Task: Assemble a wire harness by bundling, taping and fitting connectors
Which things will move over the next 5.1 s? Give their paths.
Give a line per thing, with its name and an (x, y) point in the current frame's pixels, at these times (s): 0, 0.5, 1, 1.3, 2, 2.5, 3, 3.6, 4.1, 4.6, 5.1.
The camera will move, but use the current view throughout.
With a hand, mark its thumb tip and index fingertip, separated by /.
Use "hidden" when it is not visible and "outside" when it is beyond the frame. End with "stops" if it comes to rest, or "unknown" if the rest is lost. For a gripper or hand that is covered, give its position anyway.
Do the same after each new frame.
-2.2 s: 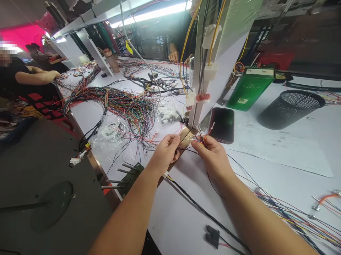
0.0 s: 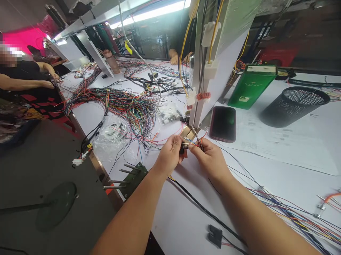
left hand: (180, 135)/(183, 144) (182, 137)/(184, 144) (180, 136)/(181, 142) (180, 135)/(184, 142) (176, 132)/(181, 138) (178, 134)/(181, 139) (179, 134)/(182, 139) (182, 137)/(185, 142) (182, 136)/(183, 139) (189, 141)/(189, 141) (188, 142)/(190, 144)
right hand: (190, 146)/(194, 152) (187, 146)/(188, 152) (194, 147)/(202, 157) (191, 153)/(194, 158) (190, 145)/(195, 151) (189, 147)/(196, 152) (189, 148)/(193, 153) (187, 149)/(188, 153) (191, 143)/(189, 147) (196, 146)/(198, 155) (191, 145)/(187, 151)

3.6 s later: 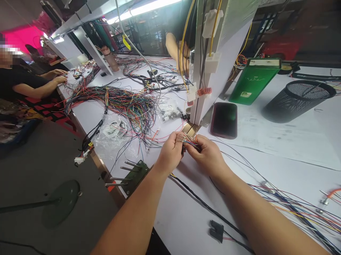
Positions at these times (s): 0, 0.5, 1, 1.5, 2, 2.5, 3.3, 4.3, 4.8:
yellow and dark wire bunch with white and red connectors: (193, 61) (193, 61) (193, 61) (193, 61) (193, 61) (193, 61) (205, 48) (194, 39) (194, 39)
yellow lead with white connector: (212, 43) (212, 43) (212, 43) (212, 43) (212, 43) (212, 43) (209, 24) (211, 7) (211, 7)
left hand: (182, 134)/(185, 139) (183, 133)/(184, 136) (190, 138)/(190, 138) (188, 139)/(190, 141) (186, 137)/(186, 141) (181, 135)/(183, 134) outside (151, 103)/(149, 96) (176, 132)/(187, 138)
right hand: (187, 146)/(189, 150) (192, 140)/(190, 144) (197, 143)/(199, 152) (192, 142)/(187, 148) (191, 140)/(194, 147) (188, 141)/(187, 145) (188, 143)/(187, 149) (187, 145)/(187, 148) unknown

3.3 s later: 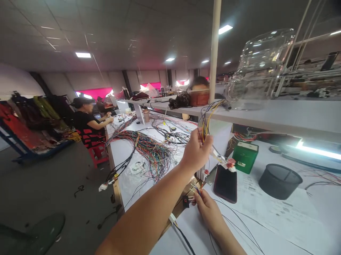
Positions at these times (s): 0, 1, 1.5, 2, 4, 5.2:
multicolored wire harness with black connector: (194, 195) (195, 197) (200, 191) (198, 188) stops
yellow and dark wire bunch with white and red connectors: (207, 136) (199, 136) stops
yellow lead with white connector: (208, 127) (205, 130) (205, 130) (205, 130) (198, 136) (190, 88)
left hand: (210, 136)/(204, 130) (174, 156)/(172, 150) (187, 181)/(195, 190) (193, 184)/(195, 188) (203, 148)/(199, 142) (194, 90)/(195, 94)

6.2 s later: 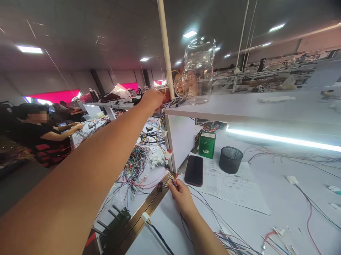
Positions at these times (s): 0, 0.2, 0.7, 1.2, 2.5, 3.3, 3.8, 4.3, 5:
left hand: (166, 98)/(165, 98) (166, 91)/(164, 98) (164, 111)/(166, 107) (166, 129)/(158, 116) (157, 178)/(163, 180) (160, 178)/(165, 184) (160, 179)/(166, 185) (161, 181)/(166, 186) (163, 183)/(167, 186)

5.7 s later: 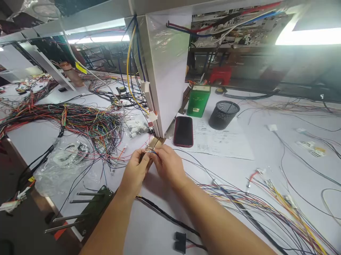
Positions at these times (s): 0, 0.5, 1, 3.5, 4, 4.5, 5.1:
multicolored wire harness with black connector: (151, 151) (139, 167) (149, 152) (183, 159) (184, 160) (152, 151) (150, 155)
smartphone in red case: (183, 131) (183, 131) (183, 131) (192, 127) (198, 126) (196, 128) (196, 128)
left hand: (151, 152)/(147, 153) (150, 158)/(145, 155) (143, 149)/(143, 154) (185, 135)/(188, 137) (188, 133)/(199, 125) unknown
right hand: (153, 154)/(152, 156) (142, 174)/(138, 174) (151, 155)/(149, 156) (153, 155)/(148, 149) (154, 156)/(149, 148) (158, 149)/(155, 155) (158, 153)/(157, 160)

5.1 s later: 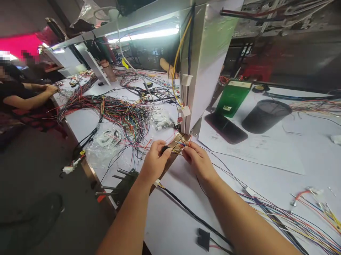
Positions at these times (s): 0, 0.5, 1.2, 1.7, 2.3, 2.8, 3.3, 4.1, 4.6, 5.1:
multicolored wire harness with black connector: (177, 147) (176, 151) (176, 152) (178, 158) (176, 155) (178, 149) stops
left hand: (170, 150)/(168, 145) (166, 144)/(174, 151) (166, 145)/(174, 152) (166, 146)/(176, 161) (170, 145)/(170, 154) (167, 144)/(172, 150) (168, 144)/(172, 149) stops
right hand: (185, 147)/(183, 153) (184, 151)/(185, 161) (183, 151)/(185, 161) (184, 153)/(187, 163) (177, 161)/(177, 159) (180, 149)/(181, 153) (179, 155)/(182, 159) (178, 154)/(177, 160) stops

